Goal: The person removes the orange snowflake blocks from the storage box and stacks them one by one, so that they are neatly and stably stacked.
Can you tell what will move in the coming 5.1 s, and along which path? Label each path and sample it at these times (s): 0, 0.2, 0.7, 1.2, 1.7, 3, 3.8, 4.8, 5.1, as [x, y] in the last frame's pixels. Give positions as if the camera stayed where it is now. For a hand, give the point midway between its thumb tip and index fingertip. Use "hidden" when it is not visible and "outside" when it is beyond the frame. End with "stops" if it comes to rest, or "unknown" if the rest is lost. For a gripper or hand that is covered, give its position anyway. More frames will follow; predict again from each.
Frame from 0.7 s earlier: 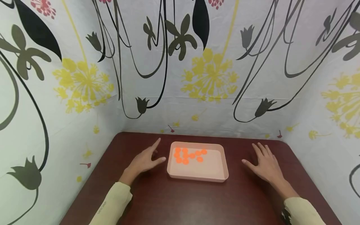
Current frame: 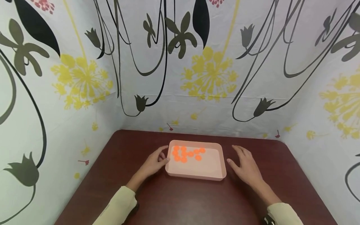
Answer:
orange snowflake block: [199, 158] [199, 158] [199, 158] [199, 158] [199, 158] [199, 159] [202, 156] [236, 151] [239, 154]
right hand: [234, 153] [229, 153] [217, 153] [209, 153] [206, 154] [202, 160] [205, 158] [239, 153] [243, 157]

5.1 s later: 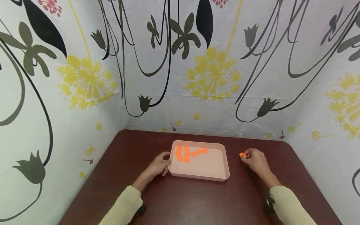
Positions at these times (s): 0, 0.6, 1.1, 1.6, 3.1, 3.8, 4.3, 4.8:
orange snowflake block: [206, 151] [206, 151] [206, 151] [206, 151] [205, 150] [207, 148] [218, 145] [235, 146]
right hand: [247, 158] [246, 158] [238, 150] [218, 148] [210, 152] [210, 149] [221, 146] [238, 148]

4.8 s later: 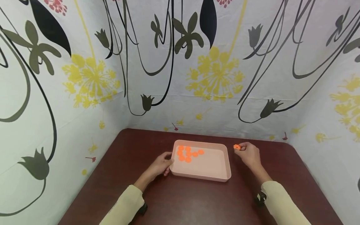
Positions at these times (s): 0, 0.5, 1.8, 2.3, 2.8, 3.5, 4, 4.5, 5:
orange snowflake block: [237, 147] [245, 154] stops
right hand: [240, 149] [249, 156] [248, 158] [236, 147] [217, 149] [205, 153] [204, 153] [205, 154] [207, 149]

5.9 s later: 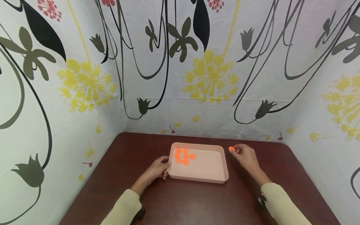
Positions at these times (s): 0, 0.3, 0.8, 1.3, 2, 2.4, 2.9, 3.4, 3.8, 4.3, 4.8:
orange snowflake block: [232, 149] [240, 154] [241, 156] stops
right hand: [235, 150] [244, 154] [245, 157] [245, 157] [227, 149] [211, 151] [198, 157] [197, 159] [196, 159] [196, 158] [200, 156]

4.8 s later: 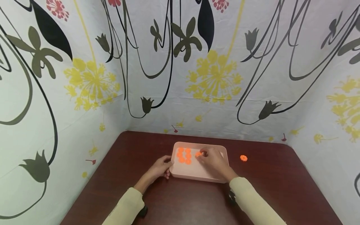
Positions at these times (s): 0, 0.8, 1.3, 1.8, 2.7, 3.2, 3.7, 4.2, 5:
orange snowflake block: [199, 154] [232, 150] [244, 156] stops
right hand: [202, 155] [236, 151] [250, 157] [248, 159] [222, 150] [198, 160] [192, 163] stops

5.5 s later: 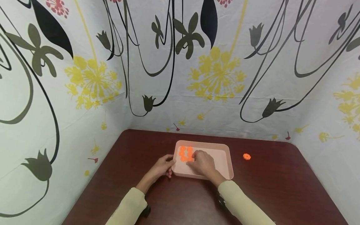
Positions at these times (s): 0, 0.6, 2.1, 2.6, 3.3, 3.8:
orange snowflake block: [191, 159] [190, 159] [234, 151] [246, 154] stops
right hand: [193, 161] [194, 161] [237, 152] [250, 156] [249, 157] [249, 154]

